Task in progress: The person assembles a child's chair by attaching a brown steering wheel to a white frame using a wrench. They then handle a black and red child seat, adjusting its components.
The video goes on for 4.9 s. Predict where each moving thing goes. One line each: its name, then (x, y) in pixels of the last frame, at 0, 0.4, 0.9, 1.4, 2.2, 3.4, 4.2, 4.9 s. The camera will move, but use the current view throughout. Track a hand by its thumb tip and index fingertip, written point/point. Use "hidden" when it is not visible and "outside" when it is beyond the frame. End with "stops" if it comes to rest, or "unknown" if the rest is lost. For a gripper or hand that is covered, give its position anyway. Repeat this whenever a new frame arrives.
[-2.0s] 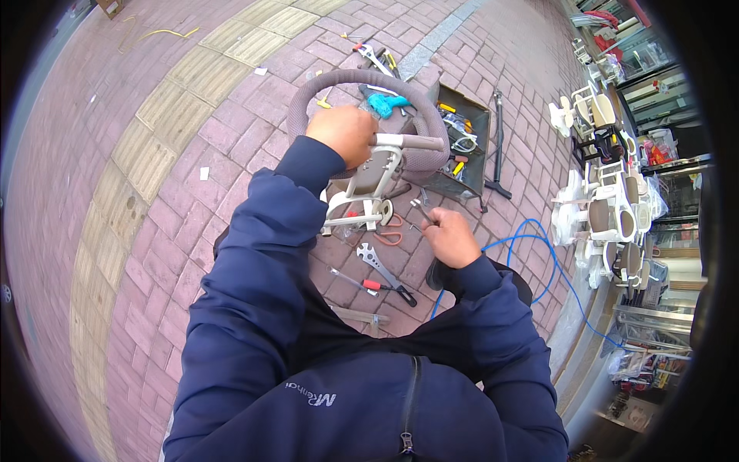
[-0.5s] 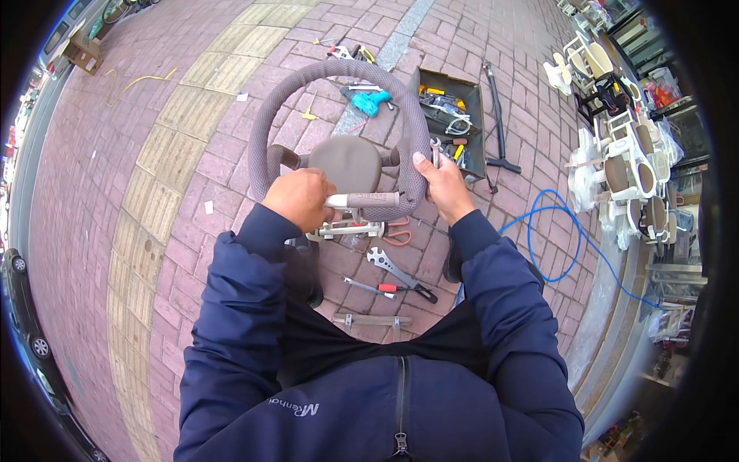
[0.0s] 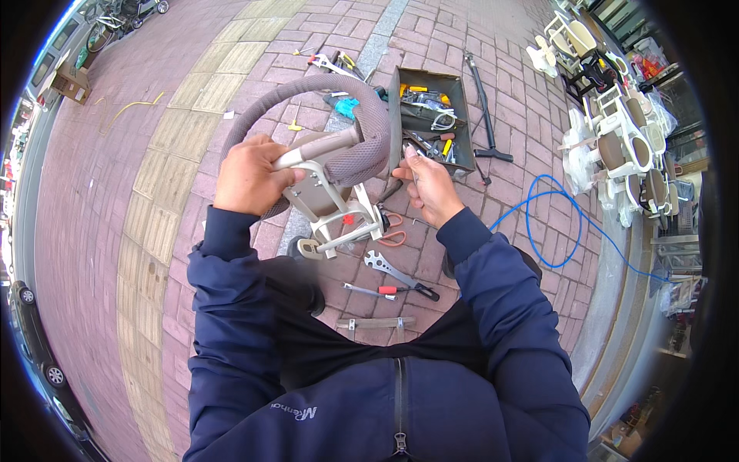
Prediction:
child seat with white frame and brown padded rail: (321, 179) (351, 167) (390, 176) (356, 147) (302, 101) (367, 190) (395, 211) (394, 210)
small silver open-end wrench: (412, 167) (425, 156) (447, 136) (519, 132) (399, 155) (417, 260) (438, 248) (456, 237)
left hand: (299, 177)/(291, 163) (294, 160)/(286, 143) (353, 212)/(360, 159) (350, 167)/(331, 137) (232, 116)/(262, 106) (310, 178)/(335, 170) (343, 193)/(356, 184) (337, 187)/(357, 185)
right hand: (408, 150)/(399, 165) (355, 211)/(364, 188) (429, 140)/(420, 150) (517, 125)/(505, 119) (409, 164)/(405, 145) (430, 275)/(424, 261) (437, 266)/(435, 257) (457, 225)/(460, 233)

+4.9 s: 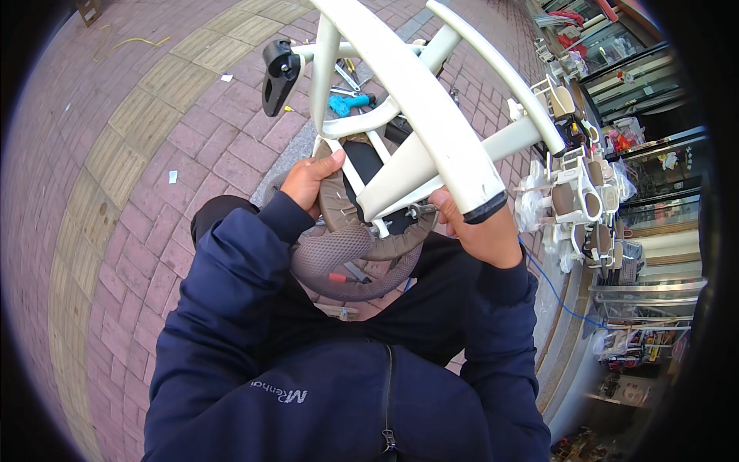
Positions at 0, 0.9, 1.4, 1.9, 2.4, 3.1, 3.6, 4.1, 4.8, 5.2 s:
child seat with white frame and brown padded rail: (379, 185) (362, 162) (367, 163) (370, 165) (359, 165) (364, 165) (366, 174) (366, 184) (360, 166) (363, 169)
small silver open-end wrench: (436, 208) (430, 211) (441, 210) (441, 189) (433, 212) (436, 186) (435, 200) (421, 224) (404, 234) (401, 234)
left hand: (338, 151)/(350, 158) (317, 140)/(334, 146) (324, 142)/(341, 148) (328, 144)/(344, 153) (316, 142)/(332, 147) (318, 141)/(332, 147) (319, 145)/(333, 153) (315, 144)/(327, 151) stops
right hand: (440, 197)/(439, 207) (432, 222)/(428, 202) (452, 216)/(440, 201) (437, 178)/(431, 186) (439, 215)/(427, 205) (433, 177)/(423, 184) (432, 189)/(423, 195) (427, 225)/(417, 215) (403, 242)/(401, 223) (403, 232)/(397, 226)

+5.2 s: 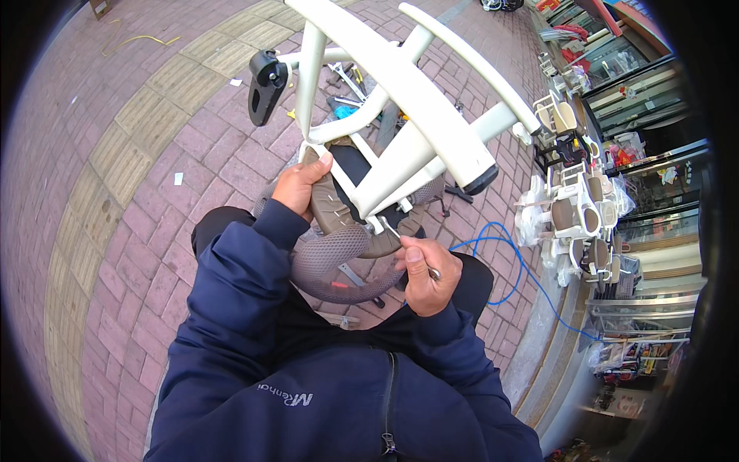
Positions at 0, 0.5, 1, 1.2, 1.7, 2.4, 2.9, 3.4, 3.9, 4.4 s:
child seat with white frame and brown padded rail: (372, 182) (375, 193) (374, 190) (368, 179) (356, 184) (357, 179) (345, 169) (338, 172) (355, 170) (350, 168)
small silver open-end wrench: (409, 247) (414, 236) (437, 221) (433, 218) (431, 249) (409, 232) (399, 219) (388, 235) (439, 230) (399, 229)
left hand: (325, 153)/(335, 162) (332, 160)/(338, 163) (326, 153)/(336, 161) (320, 149)/(333, 155) (310, 147)/(322, 154) (314, 148)/(328, 152) (305, 148)/(320, 153) (295, 145)/(308, 150) (310, 146)/(321, 151) (306, 150)/(324, 156)
right hand: (411, 246)/(404, 239) (414, 227)/(404, 230) (436, 216)/(428, 217) (434, 219)/(426, 213) (420, 241)/(412, 222) (411, 233)/(402, 221) (397, 212)/(388, 215) (389, 240)/(383, 226) (414, 213)/(403, 213) (406, 236)/(392, 225)

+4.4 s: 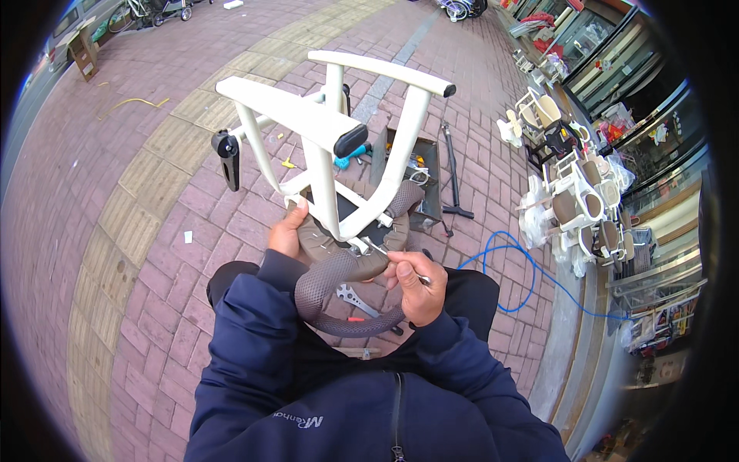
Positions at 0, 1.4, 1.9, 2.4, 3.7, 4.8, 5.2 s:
small silver open-end wrench: (395, 260) (406, 245) (399, 259) (416, 263) (419, 256) (416, 243) (446, 244)
left hand: (301, 200)/(319, 202) (301, 196)/(317, 197) (301, 198)/(317, 197) (299, 198)/(310, 193) (278, 197)/(308, 186) (286, 198)/(310, 194) (304, 193)/(315, 187)
right hand: (401, 265)/(389, 257) (411, 245)/(399, 238) (402, 256)/(391, 252) (397, 251)/(387, 252) (420, 264)/(416, 247) (415, 251)/(410, 236) (441, 242)/(427, 229)

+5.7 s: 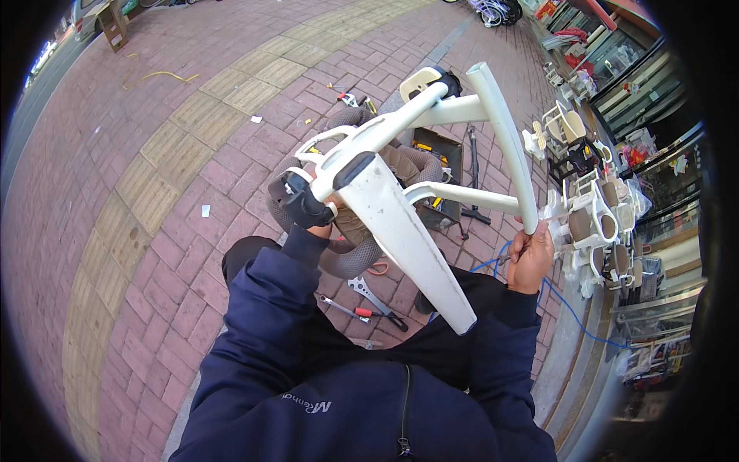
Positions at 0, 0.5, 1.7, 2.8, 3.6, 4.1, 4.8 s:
child seat with white frame and brown padded rail: (369, 185) (364, 184) (379, 199) (385, 204) (388, 209) (384, 215) (394, 217)
small silver open-end wrench: (525, 234) (515, 206) hidden (412, 199) (421, 200) (409, 195) (437, 202)
left hand: (338, 193)/(331, 175) (365, 207)/(348, 169) (357, 185)/(368, 203) (371, 167)/(391, 192) (381, 174)/(396, 197) (379, 177)/(392, 195) (389, 183)/(398, 206)
right hand: (541, 221)/(517, 221) (504, 195)/(504, 193) (377, 222)/(381, 219) (416, 204)/(416, 197) (428, 197)/(418, 195) (421, 205)/(414, 198) (434, 199)/(430, 193)

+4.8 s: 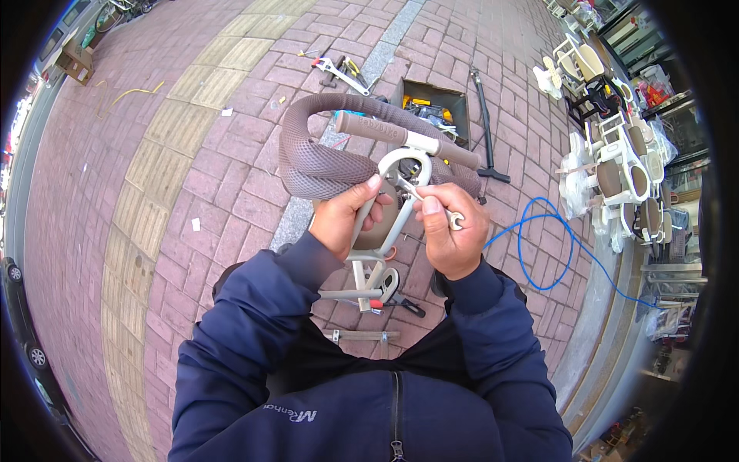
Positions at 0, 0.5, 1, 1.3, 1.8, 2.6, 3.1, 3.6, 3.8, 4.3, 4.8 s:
child seat with white frame and brown padded rail: (381, 217) (371, 199) (369, 194) (369, 193) (360, 208) (354, 209) (346, 210) (356, 210) (352, 210) (349, 208) (357, 214)
small silver open-end wrench: (430, 202) (376, 205) (378, 206) (379, 208) (411, 204) (386, 188) (376, 188) (392, 176) (384, 176) (364, 188) (410, 183)
left hand: (368, 176)/(386, 201) (357, 172)/(377, 194) (361, 175)/(373, 198) (363, 175)/(373, 200) (349, 162)/(367, 191) (343, 161)/(359, 186) (338, 161)/(352, 186) (344, 162)/(359, 190) (340, 164)/(356, 190) (336, 161)/(353, 189) (354, 170)/(366, 197)
right hand: (425, 200)/(420, 190) (367, 236)/(360, 223) (360, 241)/(366, 224) (361, 242)/(369, 226) (409, 208)/(408, 194) (390, 215)/(388, 187) (381, 217)/(380, 188) (398, 203)/(395, 176) (383, 213)/(389, 178) (366, 226)/(369, 189) (429, 190)/(416, 177)

